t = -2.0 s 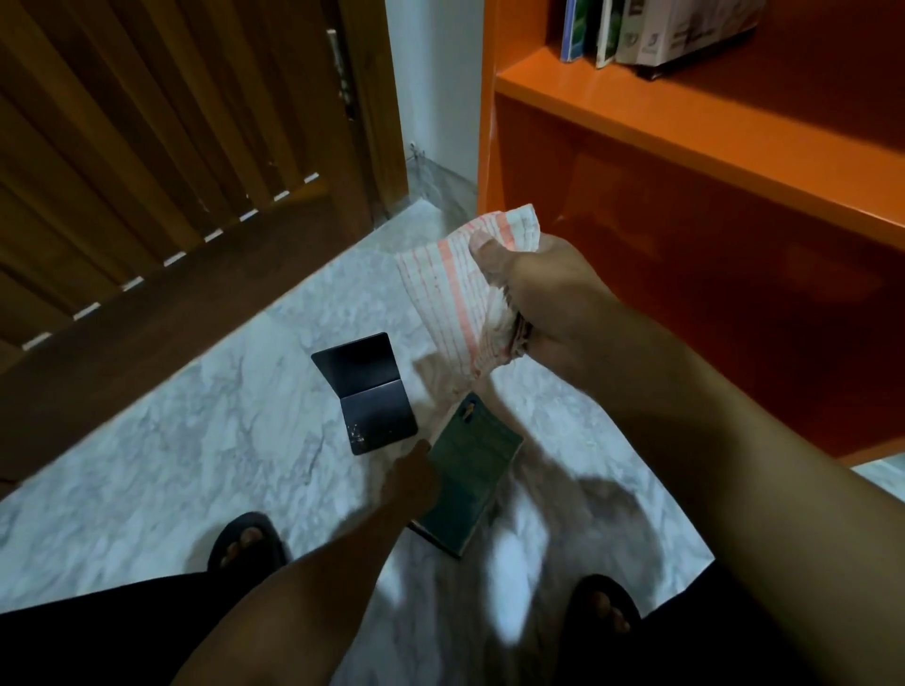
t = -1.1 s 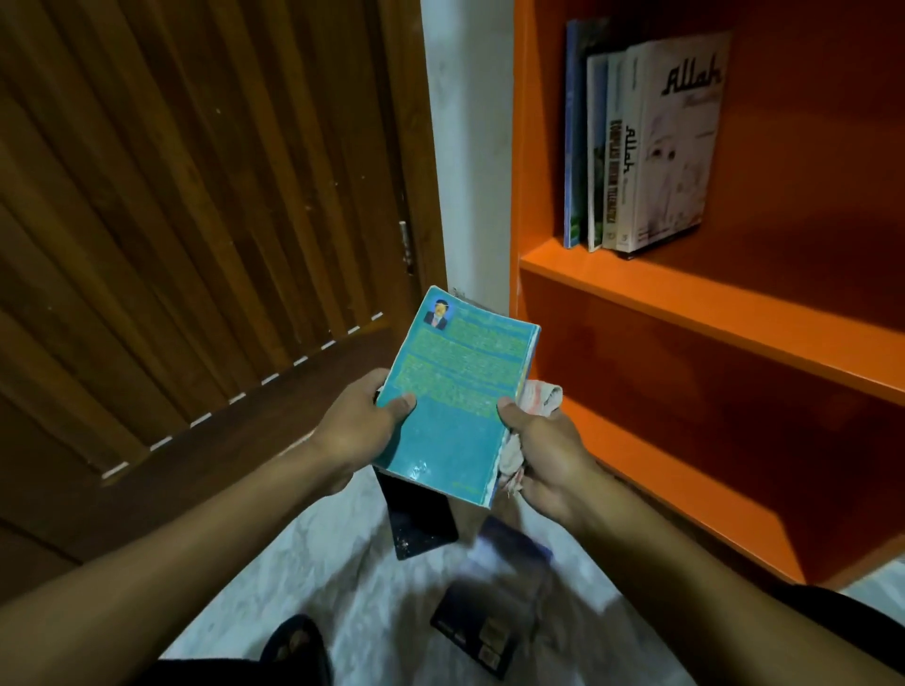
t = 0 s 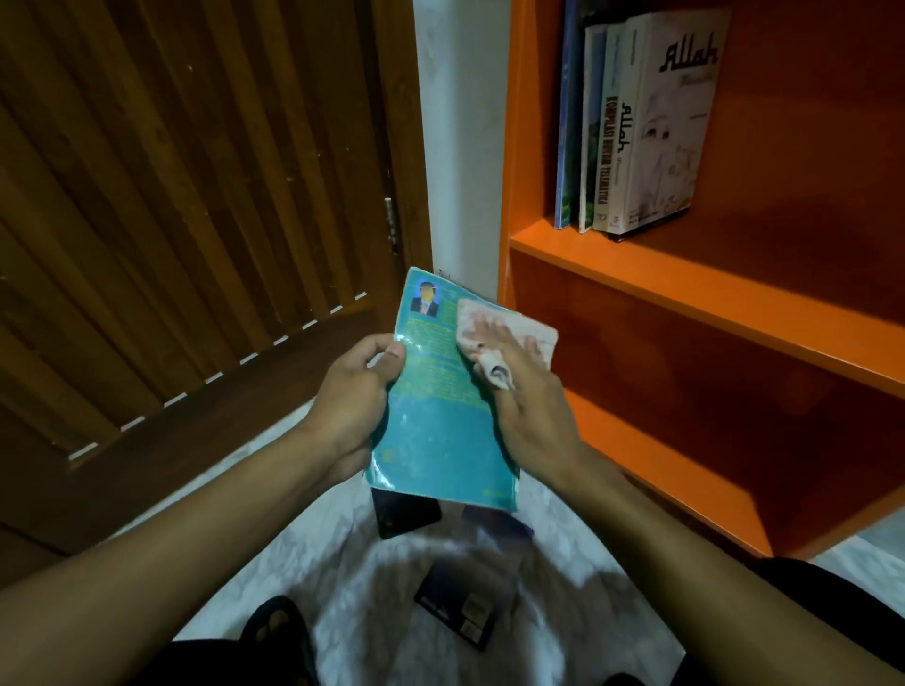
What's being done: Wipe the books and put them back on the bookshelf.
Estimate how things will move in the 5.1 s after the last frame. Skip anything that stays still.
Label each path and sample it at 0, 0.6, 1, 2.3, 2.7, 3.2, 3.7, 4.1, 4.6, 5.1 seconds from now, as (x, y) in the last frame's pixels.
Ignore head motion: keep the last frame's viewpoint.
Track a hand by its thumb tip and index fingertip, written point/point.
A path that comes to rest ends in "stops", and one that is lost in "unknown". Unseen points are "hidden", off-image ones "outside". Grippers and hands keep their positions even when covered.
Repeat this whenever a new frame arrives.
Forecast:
white cloth with orange stripes: (502, 337) (473, 389) (508, 342) (515, 375) (452, 392) (550, 344) (439, 392) (447, 462) (461, 367) (407, 494)
teal Arbitrase Online book: (447, 392) (406, 378) (473, 435) (443, 396) (437, 377) (423, 412) (396, 392) (366, 399) (451, 452) (386, 380)
left hand: (399, 346)/(421, 353) (363, 344)/(378, 351) (452, 383)/(465, 389) (427, 350)/(413, 313) (428, 328)/(436, 315) (376, 319)/(386, 320) (341, 304)/(361, 311) (314, 299)/(337, 316) (420, 350)/(442, 355) (314, 305)/(339, 303)
right hand: (499, 373)/(482, 319) (490, 359)/(480, 360) (483, 373)/(479, 311) (473, 382)/(470, 372) (460, 422)/(444, 355) (575, 311)/(551, 315) (459, 410)/(425, 385) (446, 420)/(444, 439) (459, 405)/(445, 346) (427, 466)/(398, 452)

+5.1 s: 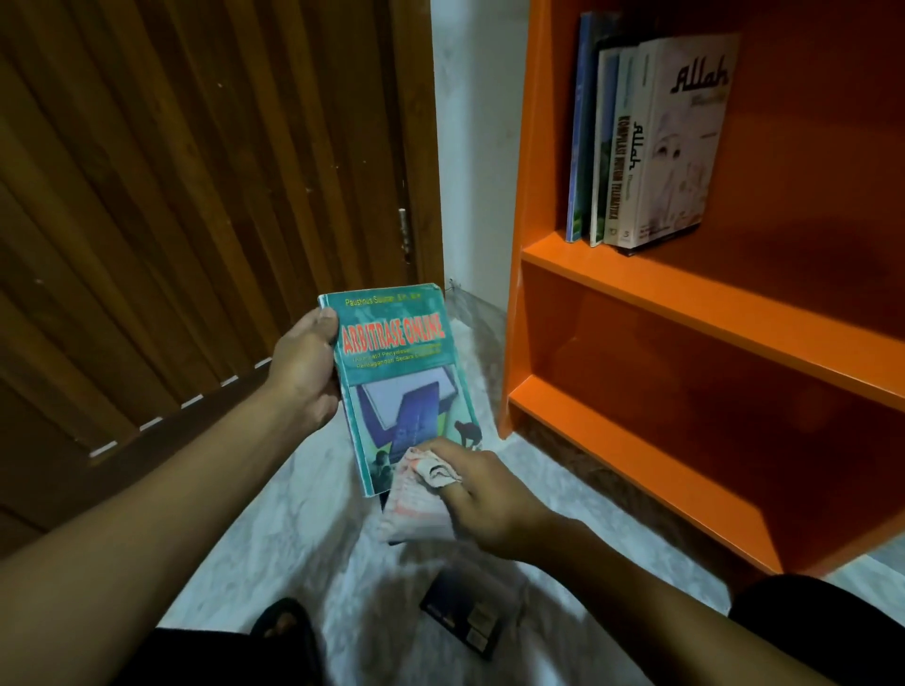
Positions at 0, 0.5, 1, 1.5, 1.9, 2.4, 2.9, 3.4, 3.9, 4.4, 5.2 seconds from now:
white cloth with orange stripes: (419, 498) (502, 433) (612, 302) (773, 240) (828, 254) (750, 289) (532, 375) (497, 407) (512, 401) (549, 387) (554, 408)
teal Arbitrase Online book: (400, 386) (445, 375) (540, 247) (696, 167) (714, 147) (702, 160) stops
blue Sang Pemimpi book: (474, 597) (474, 597) (474, 597) (474, 597) (474, 597) (474, 597) (474, 597) (498, 546) (509, 532) (519, 408) hidden
left hand: (332, 313)/(356, 311) (386, 293)/(410, 283) (482, 273)/(494, 257) (645, 196)/(649, 199) (667, 178)/(655, 172) (623, 210)/(631, 191) (452, 455)/(449, 440) (474, 596)/(440, 562) (459, 558)/(462, 551) (431, 418)/(434, 421) (443, 347)/(446, 326)
right hand: (438, 471)/(410, 456) (481, 384)/(489, 381) (619, 242)/(637, 230) (817, 162)/(826, 159) (873, 185)/(881, 193) (779, 232)/(777, 234) (536, 329)/(537, 334) (499, 363)/(500, 363) (512, 360)/(512, 359) (559, 368)/(546, 370) (532, 360)/(511, 353)

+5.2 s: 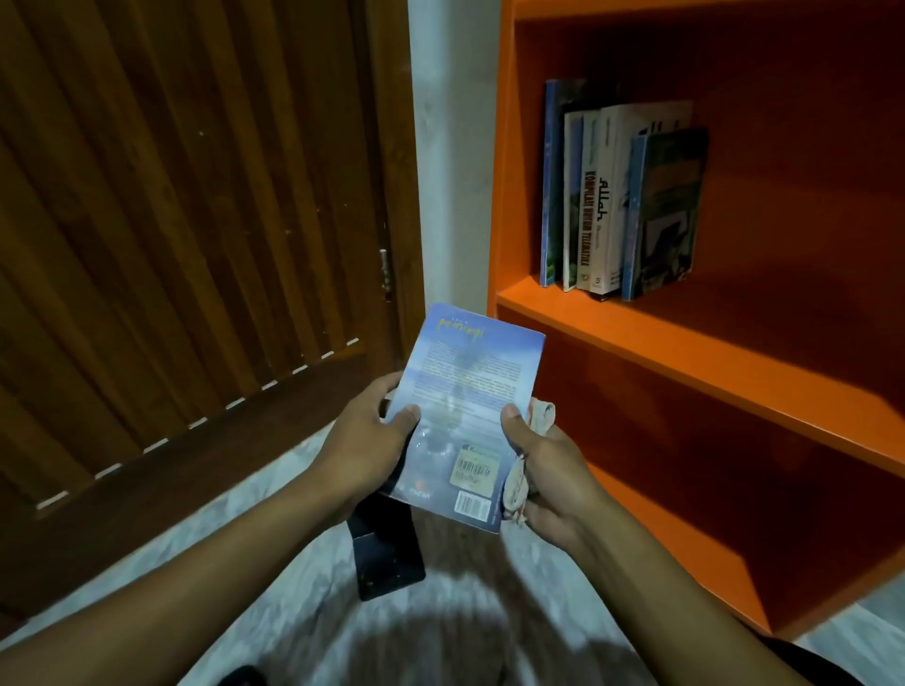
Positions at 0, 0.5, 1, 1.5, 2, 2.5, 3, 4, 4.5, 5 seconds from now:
white cloth with orange stripes: (526, 460) (542, 411) (466, 419) (471, 448) (433, 420) (387, 529) (498, 457) (455, 442) (505, 374) (413, 471)
blue Sang Pemimpi book: (465, 416) (442, 453) (415, 433) (362, 441) (405, 477) (328, 407) (392, 452) (403, 450) (439, 523) (353, 448)
left hand: (413, 397)/(416, 374) (401, 397)/(411, 406) (377, 375)/(387, 388) (351, 375)/(360, 393) (412, 422)/(419, 421) (303, 358)/(319, 359) (366, 391)/(385, 395) (387, 383)/(390, 367) (405, 404)/(422, 399) (316, 353)/(332, 351)
right hand: (503, 409)/(483, 401) (564, 384)/(537, 387) (476, 455)/(451, 415) (489, 403)/(484, 427) (428, 435)/(421, 392) (397, 510)/(390, 508) (474, 425)/(446, 427) (470, 460)/(439, 423) (522, 392)/(505, 360) (425, 502)/(409, 479)

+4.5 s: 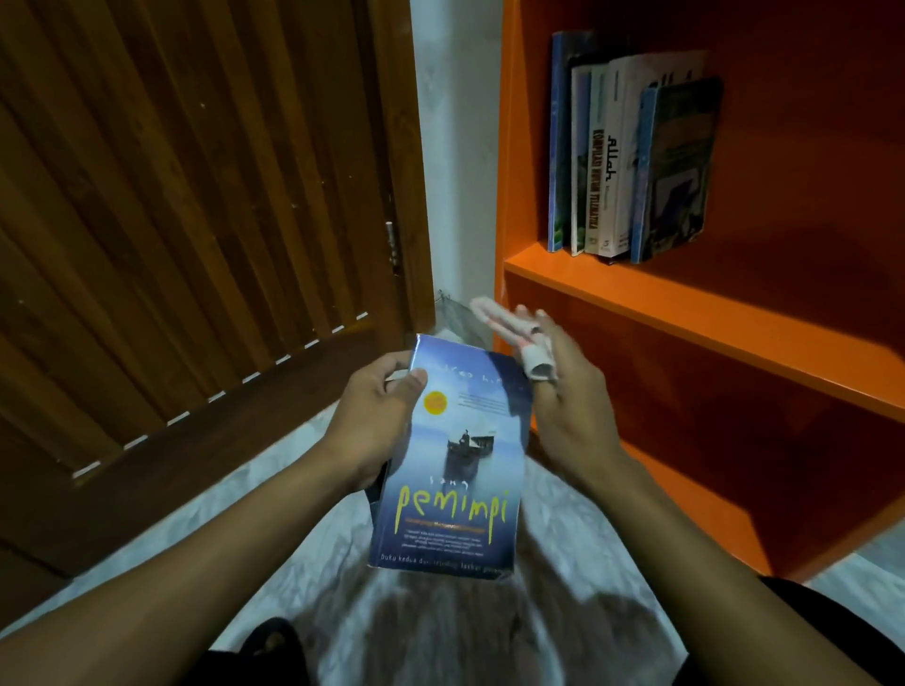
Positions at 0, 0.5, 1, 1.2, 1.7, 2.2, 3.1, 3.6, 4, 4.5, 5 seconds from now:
white cloth with orange stripes: (515, 335) (427, 430) (482, 391) (500, 345) (412, 424) (473, 478) (607, 358) (750, 269) (803, 265) (769, 279) (553, 332)
blue Sang Pemimpi book: (455, 455) (381, 382) (396, 424) (453, 467) (401, 365) (416, 370) (520, 206) (680, 172) (686, 173) stops
left hand: (417, 368)/(434, 362) (329, 321)/(345, 318) (368, 353)/(384, 337) (436, 389)/(451, 370) (352, 323)/(359, 313) (372, 310)/(388, 290) (477, 256)/(477, 250) (632, 224)/(638, 220) unknown
right hand: (532, 352)/(514, 322) (440, 459)/(423, 438) (498, 361)/(479, 367) (506, 360)/(491, 330) (429, 441)/(402, 426) (448, 401)/(466, 379) (593, 310)/(600, 313) (788, 217)/(763, 224) (847, 213)/(825, 217) (807, 234)/(783, 237) (561, 301)/(548, 308)

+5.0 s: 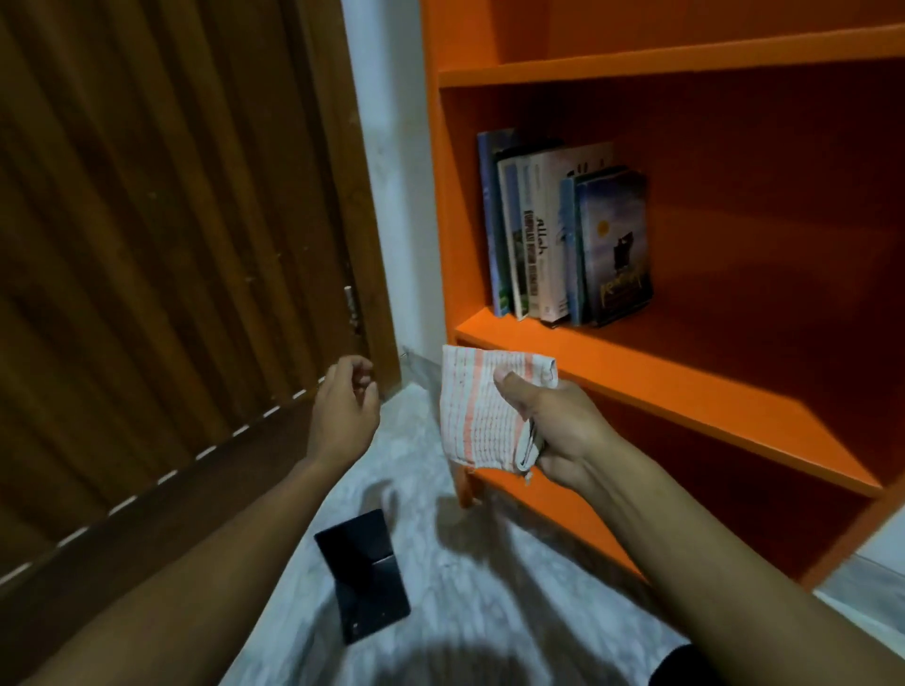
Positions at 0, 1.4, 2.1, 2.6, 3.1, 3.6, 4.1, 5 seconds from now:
white cloth with orange stripes: (491, 407) (431, 463) (437, 444) (368, 539) (461, 433) (367, 516) (406, 448) (457, 447)
black L-shaped metal bookend: (363, 570) (360, 522) (401, 548) (395, 488) (380, 502) (393, 471) (386, 548) (371, 503)
left hand: (372, 383)/(371, 368) (322, 477)/(329, 483) (354, 453)/(370, 465) (336, 424)/(351, 418) (325, 422)/(346, 414) (332, 411)/(349, 406) (372, 441)/(391, 454) (338, 418)/(351, 417)
right hand: (496, 378)/(486, 383) (445, 438)/(429, 447) (440, 424)/(435, 401) (367, 516)/(343, 507) (469, 432)/(471, 403) (375, 512)/(367, 475) (404, 464)/(406, 407) (471, 463)/(463, 453)

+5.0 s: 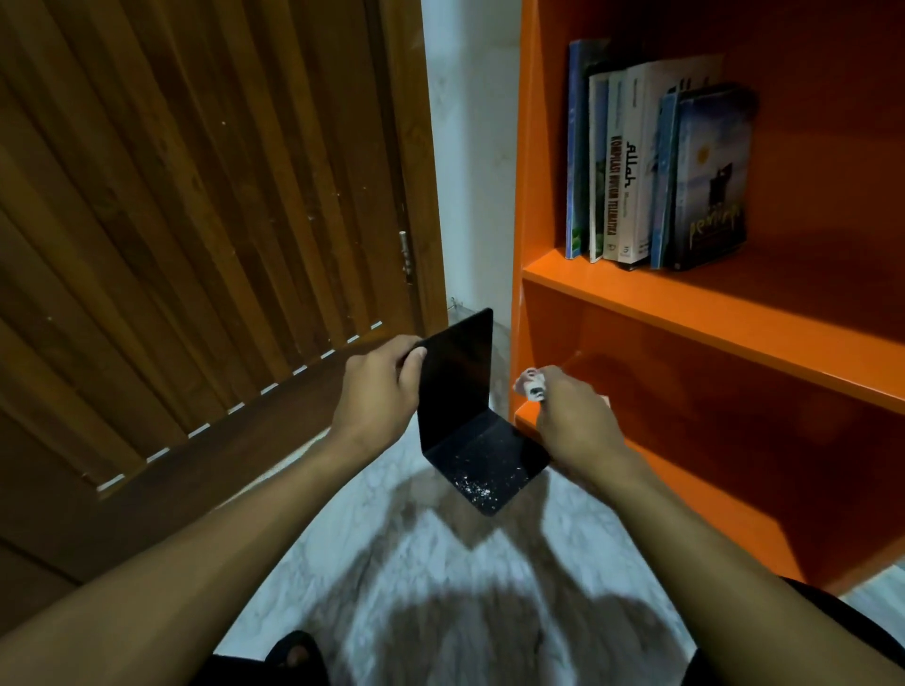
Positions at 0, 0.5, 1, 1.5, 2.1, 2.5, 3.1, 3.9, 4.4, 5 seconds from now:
white cloth with orange stripes: (532, 385) (462, 457) (501, 409) (475, 465) (516, 470) (493, 436) (501, 502) (491, 490) (520, 443) (491, 394)
black L-shaped metal bookend: (464, 421) (472, 398) (446, 404) (473, 399) (432, 393) (433, 397) (443, 422) (467, 418) (474, 375) (473, 438)
left hand: (418, 345)/(429, 346) (420, 332)/(429, 323) (406, 340)/(419, 331) (426, 339)/(440, 332) (383, 325)/(396, 316) (390, 324)/(403, 316) (368, 338)/(391, 333) (438, 319)/(398, 305) (421, 330)/(425, 294) (430, 351)/(456, 334)
right hand: (547, 400)/(537, 391) (430, 540)/(413, 487) (530, 424)/(507, 402) (446, 500)/(411, 458) (513, 472)/(510, 459) (510, 480)/(477, 433) (517, 458)/(496, 466) (510, 446)/(495, 433) (543, 415)/(539, 400) (494, 439)/(457, 390)

